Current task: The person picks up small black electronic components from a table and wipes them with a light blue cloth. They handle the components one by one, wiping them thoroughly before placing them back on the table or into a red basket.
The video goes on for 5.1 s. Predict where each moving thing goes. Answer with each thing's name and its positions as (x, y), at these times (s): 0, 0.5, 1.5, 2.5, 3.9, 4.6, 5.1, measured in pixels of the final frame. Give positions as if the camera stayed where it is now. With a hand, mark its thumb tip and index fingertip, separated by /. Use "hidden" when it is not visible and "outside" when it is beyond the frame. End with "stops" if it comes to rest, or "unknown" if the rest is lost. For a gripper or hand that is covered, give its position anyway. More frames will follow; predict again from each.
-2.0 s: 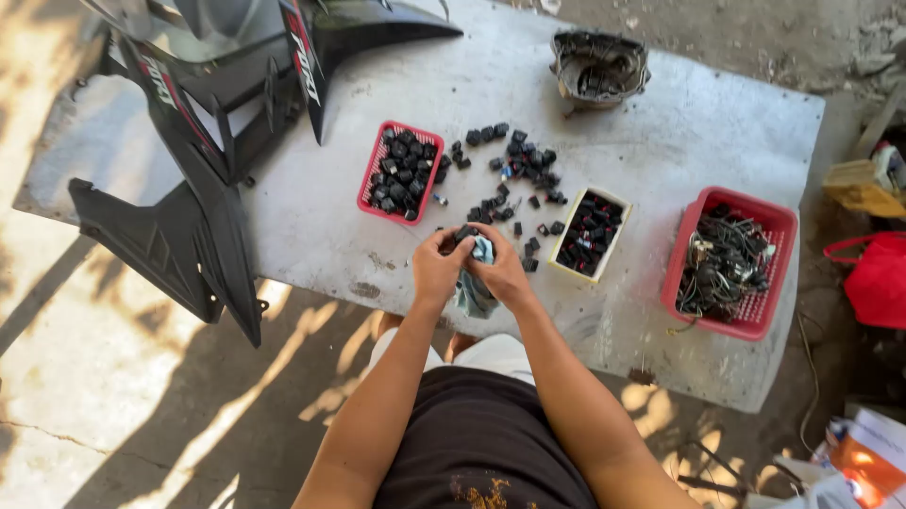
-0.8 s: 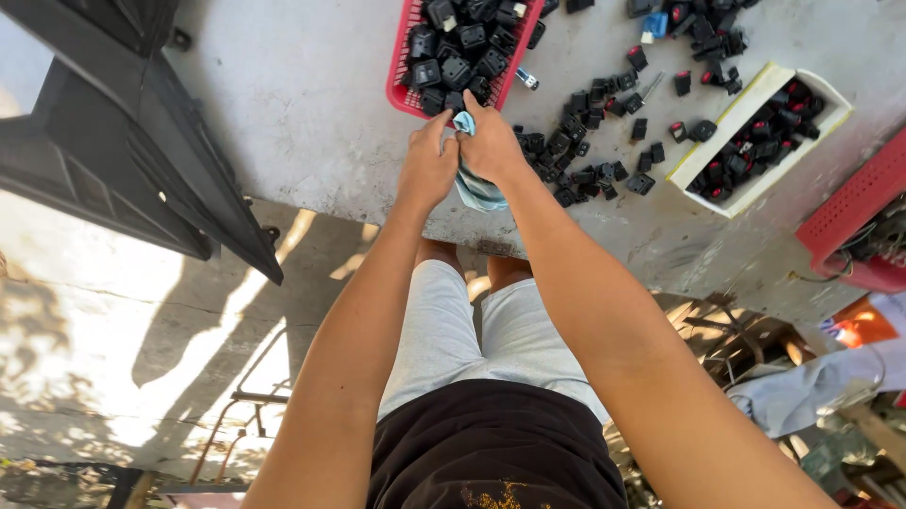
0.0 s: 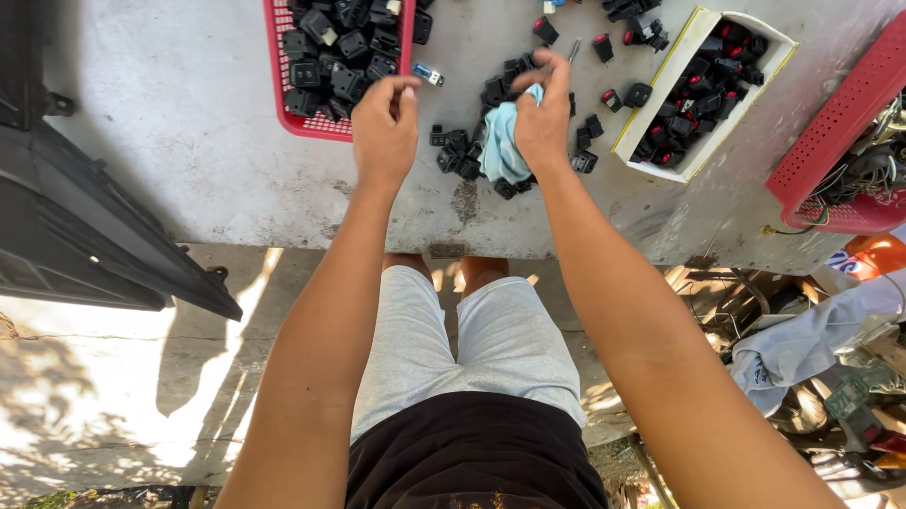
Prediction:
light blue cloth: (503, 141) (540, 67) (589, 114) (634, 139) (596, 170) (533, 108) (533, 169)
pile of small black switches: (545, 99) (517, 136) (526, 112) (561, 127) (542, 140) (495, 150) (504, 149)
left hand: (409, 94)/(420, 86) outside (498, 78)/outside (579, 81)/(613, 6) (482, 133)/(469, 74) (463, 141)/(409, 104) (467, 202)/(455, 156)
right hand: (531, 105)/(538, 56) (543, 9)/outside (525, 68)/outside (585, 99)/(617, 23) (552, 140)/(549, 77) (434, 112)/(420, 78) (483, 185)/(468, 174)

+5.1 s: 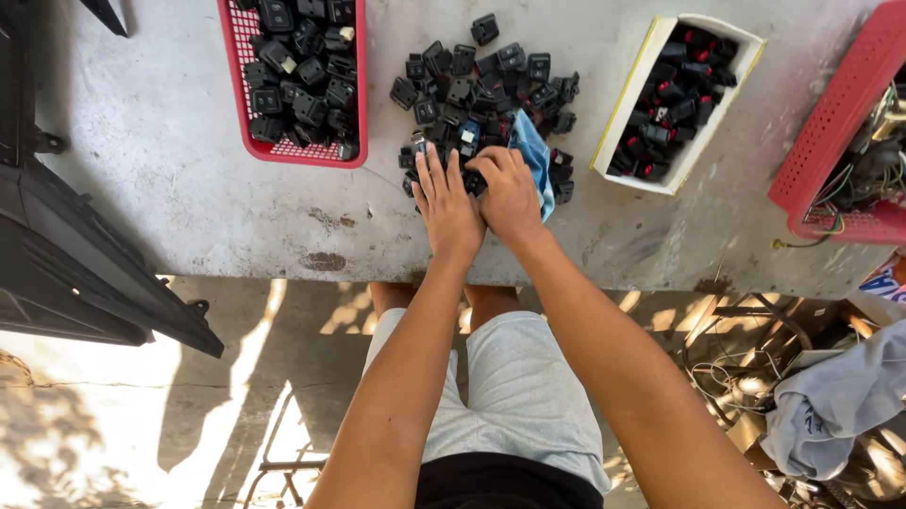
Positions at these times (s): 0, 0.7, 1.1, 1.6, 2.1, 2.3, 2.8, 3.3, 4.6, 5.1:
light blue cloth: (532, 158) (531, 198) (505, 224) (496, 214) (556, 241) (652, 204) hidden hidden hidden hidden
small blue switch with white tip: (469, 134) (469, 134) (469, 134) (494, 131) (527, 165) (594, 217) hidden hidden hidden hidden
pile of small black switches: (484, 113) (492, 150) (529, 122) stops
left hand: (468, 199)/(452, 151) (472, 229)/(466, 210) (477, 171)/(474, 155) (486, 154)/(479, 129) (541, 174)/(527, 147) (598, 239)/(593, 193) unknown
right hand: (482, 179)/(466, 167) (490, 221)/(473, 211) (507, 164)/(510, 144) (504, 159)/(510, 122) (625, 177)/(627, 161) (809, 144)/(795, 115) unknown

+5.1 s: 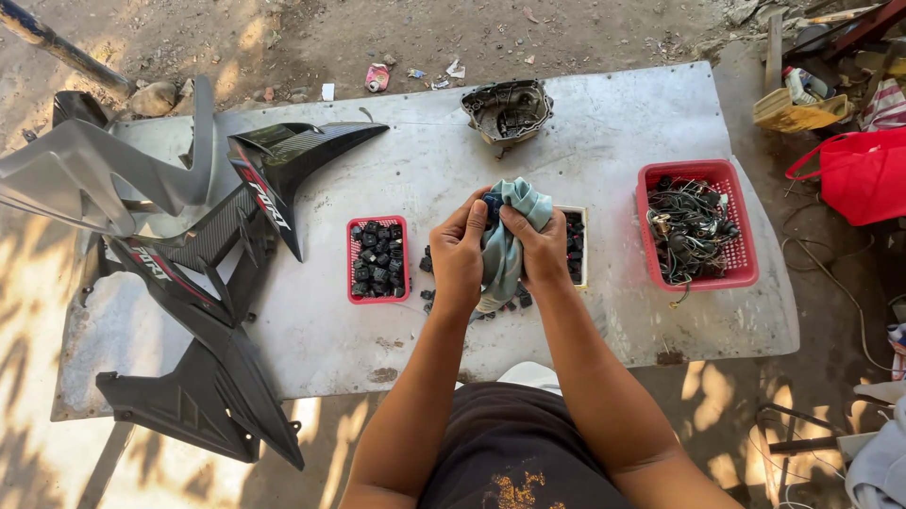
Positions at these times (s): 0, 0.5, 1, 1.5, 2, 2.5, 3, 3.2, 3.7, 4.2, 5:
light blue cloth: (508, 240) (540, 245) (493, 235) (436, 241) (459, 256) (462, 249) (478, 251) (473, 251) (474, 262) (498, 266) (480, 269)
small blue switch with white tip: (491, 204) (523, 206) (481, 201) (439, 196) hidden hidden hidden hidden hidden (423, 199) (467, 209)
left hand: (482, 201)/(490, 185) (512, 207)/(518, 190) (474, 218)/(471, 198) (418, 201)/(424, 192) (456, 211)/(459, 190) (457, 210)/(458, 192) (461, 211)/(463, 196) (442, 197)/(448, 186) (461, 204)/(472, 193) (401, 190)/(429, 180) (480, 207)/(490, 201)
right hand: (501, 206)/(502, 207) (526, 209)/(535, 210) (503, 204)/(477, 171) (434, 227)/(429, 178) (479, 181)/(461, 198) (458, 208)/(459, 199) (478, 183)/(464, 207) (467, 204)/(458, 192) (482, 195)/(468, 197) (580, 171)/(545, 188) (479, 207)/(490, 193)

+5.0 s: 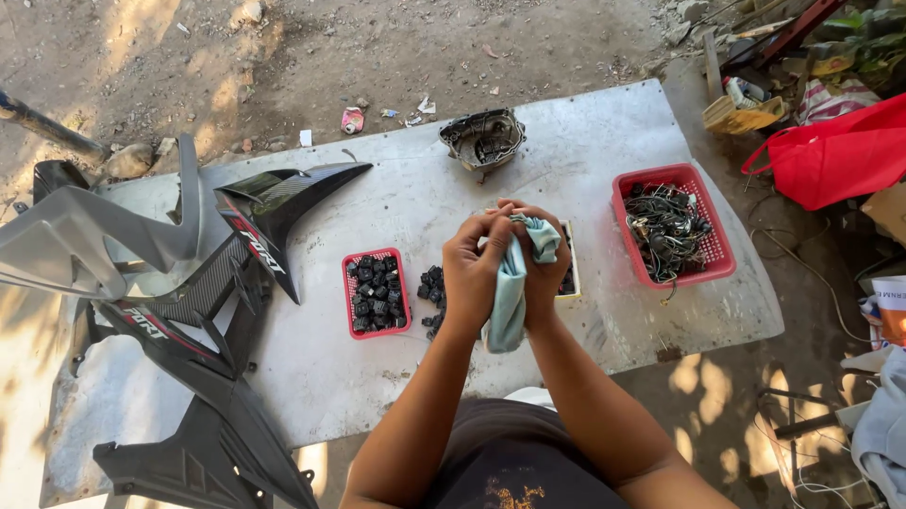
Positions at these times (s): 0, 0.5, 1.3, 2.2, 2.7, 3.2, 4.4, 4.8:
light blue cloth: (511, 283) (528, 275) (501, 280) (533, 272) (538, 281) (488, 328) (393, 362) (382, 361)
small blue switch with white tip: (487, 229) (514, 232) (495, 227) (522, 225) (508, 229) (445, 278) (369, 333) (355, 337)
left hand: (502, 225)/(510, 219) (518, 239)/(522, 207) (504, 233)/(486, 225) (528, 227)/(511, 223) (507, 231)/(497, 222) (444, 286)/(434, 268) (372, 338)/(367, 340) (354, 344)/(353, 344)
right hand: (503, 224)/(511, 210) (529, 217)/(535, 205) (502, 233)/(507, 225) (544, 222)/(553, 204) (541, 236)/(531, 226) (456, 279)/(445, 275) (369, 334)/(368, 331) (358, 337)/(360, 337)

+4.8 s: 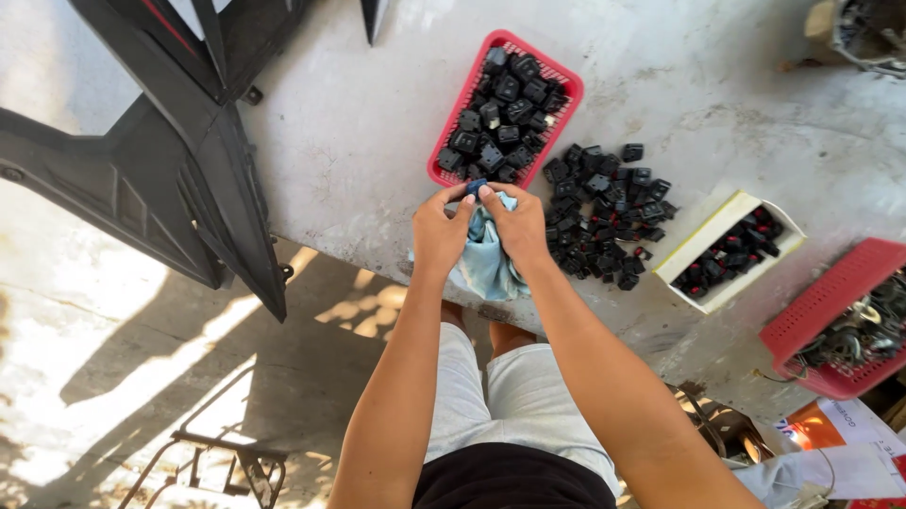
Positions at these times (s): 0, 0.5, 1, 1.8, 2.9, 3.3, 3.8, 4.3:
light blue cloth: (486, 252) (507, 246) (586, 267) (598, 250) outside outside outside outside
small blue switch with white tip: (476, 187) (491, 169) stops
small black switch: hidden hidden hidden (615, 206) outside hidden hidden hidden
left hand: (470, 201)/(464, 192) (497, 221)/(468, 247) (576, 232)/(579, 234) (603, 218)/(608, 202) outside outside outside outside
right hand: (479, 193)/(480, 189) (518, 190)/(511, 186) (603, 267)/(605, 245) (614, 224)/(614, 213) outside outside outside outside

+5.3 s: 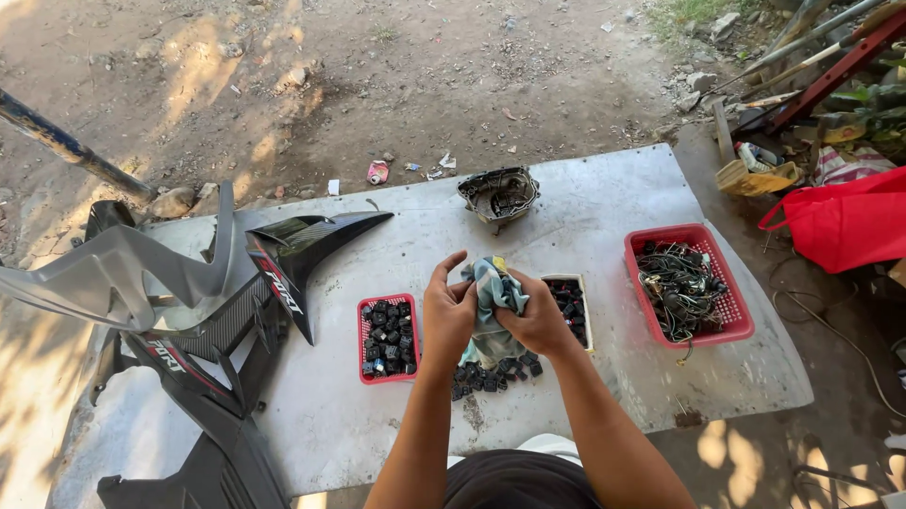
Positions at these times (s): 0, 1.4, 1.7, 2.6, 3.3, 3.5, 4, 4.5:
light blue cloth: (494, 304) (562, 317) (566, 312) (588, 294) (579, 301) (576, 298) (575, 298) (554, 308)
small black switch: (469, 273) (543, 282) (551, 290) (550, 288) (555, 284) (553, 281) (547, 294) (521, 298)
left hand: (478, 285)/(463, 252) (552, 284)/(521, 261) (555, 277)/(525, 261) (559, 277)/(548, 270) (573, 279)/(559, 274) (571, 276)/(560, 270) (570, 289)/(566, 280) (534, 291)/(532, 284)
right hand: (499, 310)/(483, 283) (567, 297)/(557, 284) (572, 296)/(561, 279) (606, 283)/(597, 262) (587, 294)/(576, 287) (585, 292)/(572, 283) (578, 285)/(567, 273) (553, 306)/(540, 283)

